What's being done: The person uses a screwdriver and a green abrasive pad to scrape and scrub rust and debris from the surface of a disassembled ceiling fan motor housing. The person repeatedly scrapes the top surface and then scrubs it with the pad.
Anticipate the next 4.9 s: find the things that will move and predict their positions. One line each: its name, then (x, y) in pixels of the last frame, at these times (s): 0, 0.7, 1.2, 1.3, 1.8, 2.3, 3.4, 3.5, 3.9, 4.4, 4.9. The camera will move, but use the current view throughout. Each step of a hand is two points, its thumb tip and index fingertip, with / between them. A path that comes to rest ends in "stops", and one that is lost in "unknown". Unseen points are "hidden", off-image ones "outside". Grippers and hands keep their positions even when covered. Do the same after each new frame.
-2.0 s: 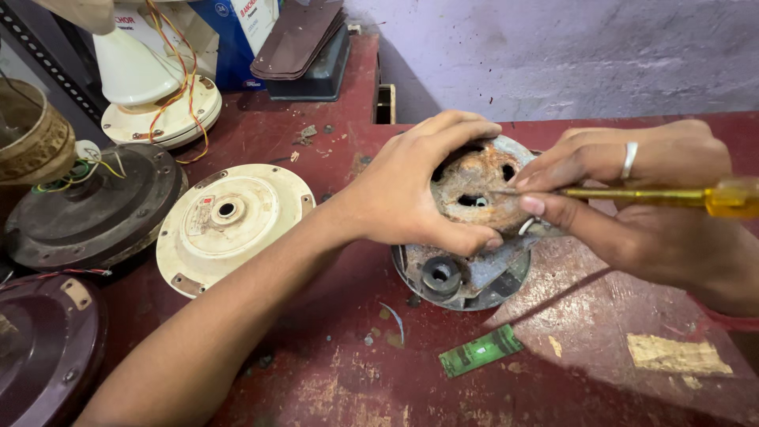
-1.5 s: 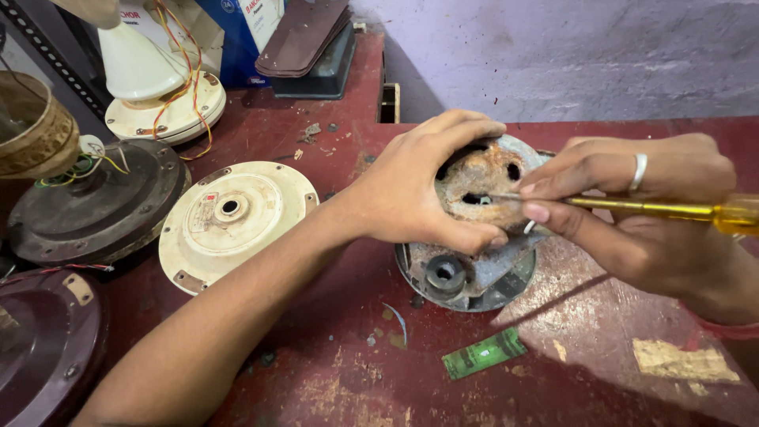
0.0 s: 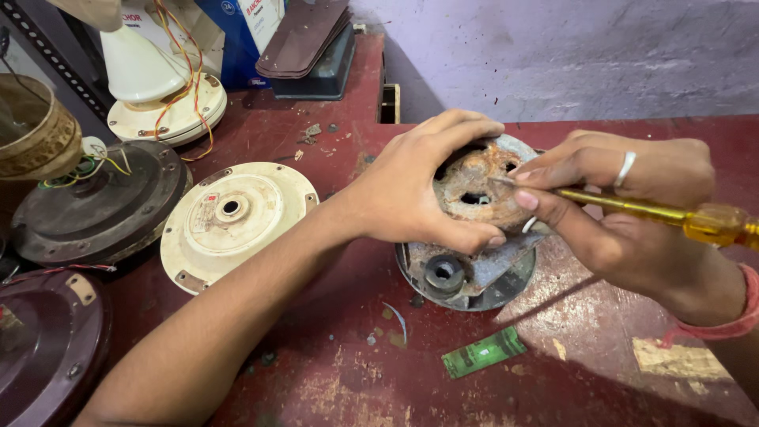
yellow-handled screwdriver: (706, 223) (690, 200) (738, 164) (744, 165) (724, 192) (711, 202) (758, 195) (734, 199) outside outside outside
rusty fan motor housing: (479, 209) (480, 208) (481, 205) (481, 203) (482, 204) (479, 205) (500, 150) (499, 145) (506, 126) (499, 155) (508, 189)
left hand: (486, 242)/(496, 126) (490, 243)/(499, 119) (490, 249)/(506, 110) (490, 254)/(495, 112) (493, 251)/(496, 117) (492, 247)/(491, 121) (509, 214)/(506, 60) (509, 209)/(505, 51) (560, 160)/(503, 35) (544, 192)/(484, 92) (553, 260)/(479, 121)
right hand: (525, 174)/(530, 175) (525, 156)/(531, 156) (562, 160)/(555, 152) (577, 164)/(564, 152) (551, 162)/(551, 152) (548, 167)/(552, 158) (575, 134)/(572, 119) (567, 123)/(570, 106) (583, 114)/(586, 103) (619, 121)/(595, 119) (607, 176)/(599, 169)

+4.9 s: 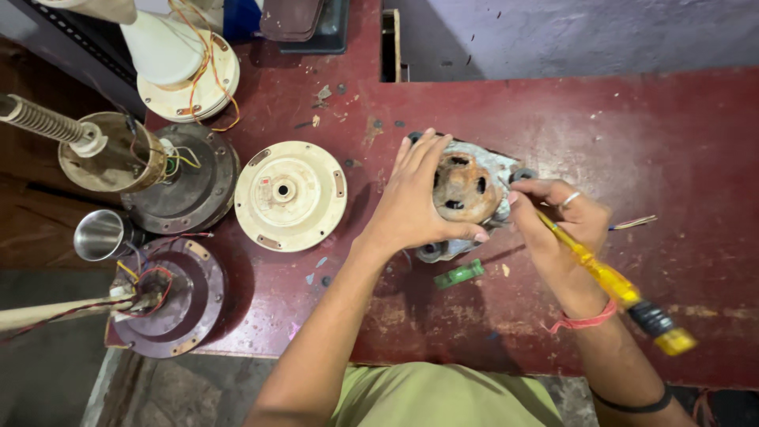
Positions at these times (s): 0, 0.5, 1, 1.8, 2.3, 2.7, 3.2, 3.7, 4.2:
yellow-handled screwdriver: (593, 263) (584, 267) (563, 255) (552, 288) (563, 285) (547, 295) (551, 290) (550, 286) (529, 296)
left hand: (481, 239)/(446, 137) (478, 234)/(454, 138) (472, 234)/(451, 141) (473, 231)/(453, 144) (472, 233)/(452, 145) (471, 234)/(453, 147) (474, 235)/(455, 147) (470, 240)/(438, 148) (487, 227)/(433, 156)
right hand: (515, 194)/(514, 186) (513, 197)/(520, 198) (504, 186)/(511, 186) (497, 219)/(504, 218) (502, 212)/(509, 219) (488, 215)/(499, 227) (494, 213)/(505, 235) (495, 212)/(502, 212) (485, 222)/(495, 233)

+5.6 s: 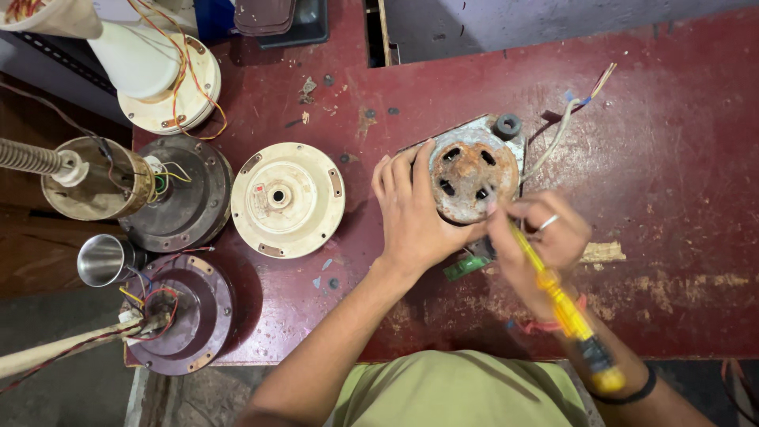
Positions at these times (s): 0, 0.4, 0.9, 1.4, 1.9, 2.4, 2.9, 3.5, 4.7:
yellow-handled screwdriver: (551, 286) (545, 291) (562, 308) (547, 304) (546, 283) (560, 294) (565, 275) (552, 287) (562, 280)
left hand: (494, 215)/(428, 144) (490, 217)/(428, 143) (488, 226)/(426, 142) (484, 230)/(426, 142) (486, 220)/(427, 140) (491, 215)/(425, 140) (489, 220)/(426, 142) stops
right hand: (491, 204)/(501, 209) (488, 210)/(501, 221) (483, 232)/(501, 240) (472, 219)/(489, 230) (480, 214)/(494, 222) (493, 207)/(500, 214) (504, 200)/(514, 196) (490, 205)/(501, 214) (495, 200)/(508, 213)

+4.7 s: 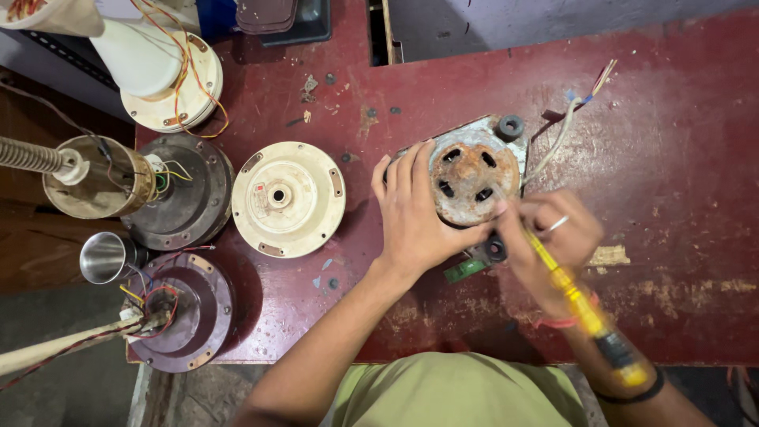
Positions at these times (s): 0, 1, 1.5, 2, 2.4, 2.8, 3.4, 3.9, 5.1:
yellow-handled screwdriver: (566, 285) (551, 288) (581, 300) (582, 309) (625, 268) (610, 289) (600, 294) (551, 289) (557, 276)
rusty fan motor housing: (471, 181) (473, 180) (476, 180) (479, 182) (480, 184) (487, 183) (487, 183) (473, 174) (476, 178)
left hand: (489, 225)/(430, 144) (505, 215)/(433, 142) (500, 221)/(436, 143) (501, 226)/(438, 143) (501, 227)/(445, 143) (507, 218)/(455, 140) (506, 221)/(453, 141) (494, 212)/(432, 135) (489, 226)/(440, 136)
right hand: (498, 203)/(511, 216) (501, 205)/(516, 217) (522, 214)/(528, 217) (510, 224)/(522, 227) (520, 214)/(528, 219) (535, 210)/(539, 214) (531, 210)/(539, 209) (490, 206)/(501, 214) (501, 198)/(513, 207)

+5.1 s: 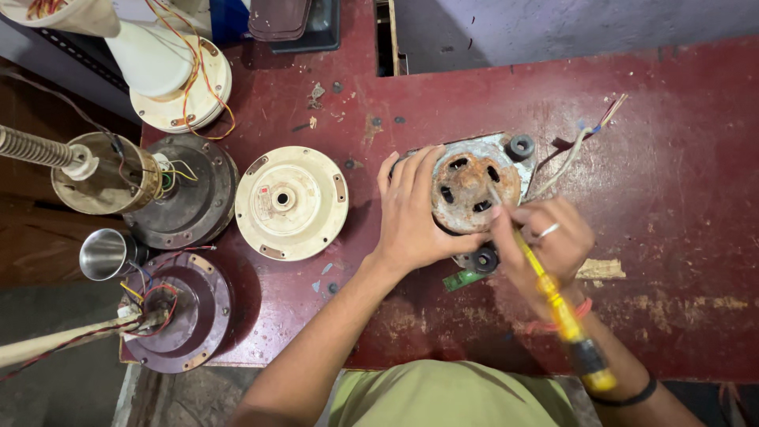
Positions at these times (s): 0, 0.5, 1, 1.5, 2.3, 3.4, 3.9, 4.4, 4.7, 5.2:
yellow-handled screwdriver: (549, 288) (549, 293) (565, 300) (539, 301) (524, 293) (500, 269) (511, 278) (517, 304) (507, 269) (549, 290)
left hand: (484, 238)/(440, 150) (482, 240)/(438, 151) (485, 240)/(439, 152) (479, 235)/(439, 150) (472, 218)/(438, 150) (465, 204)/(435, 147) (469, 212)/(434, 147) (468, 220)/(435, 152) (467, 207)/(436, 146) (465, 238)/(442, 142)
right hand: (496, 211)/(508, 220) (486, 218)/(498, 232) (487, 228)/(500, 235) (477, 225)/(491, 237) (474, 219)/(483, 224) (458, 203)/(468, 211) (466, 207)/(476, 213) (466, 217)/(478, 225) (461, 198)/(473, 203) (475, 221)/(490, 230)

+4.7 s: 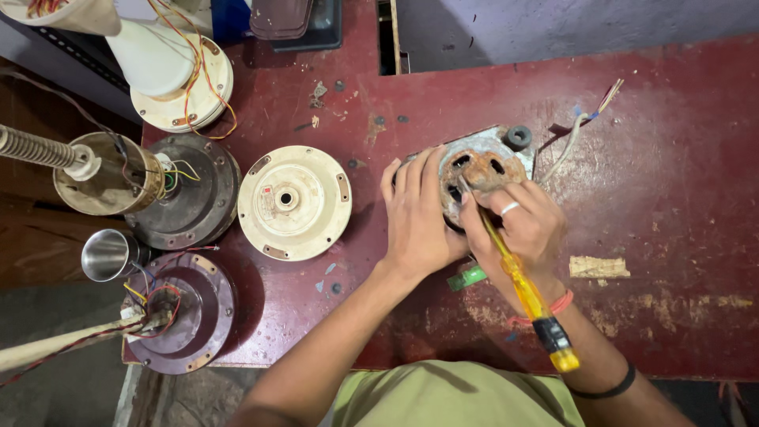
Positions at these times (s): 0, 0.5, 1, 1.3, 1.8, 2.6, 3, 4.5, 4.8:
yellow-handled screwdriver: (515, 270) (558, 292) (556, 286) (528, 266) (523, 273) (529, 294) (509, 304) (611, 229) (609, 229)
left hand: (472, 206)/(442, 143) (471, 238)/(447, 139) (471, 234)/(449, 142) (463, 235)/(449, 142) (470, 235)/(440, 147) (473, 225)/(442, 153) (462, 221)/(448, 144) (465, 245)/(458, 143) (457, 244)/(462, 143)
right hand: (467, 197)/(479, 202) (482, 221)/(497, 230) (477, 215)/(493, 228) (466, 202)/(478, 210) (468, 210)/(482, 219) (470, 215)/(483, 223) (458, 226)/(474, 235) (515, 191)/(518, 193) (509, 190)/(511, 188)

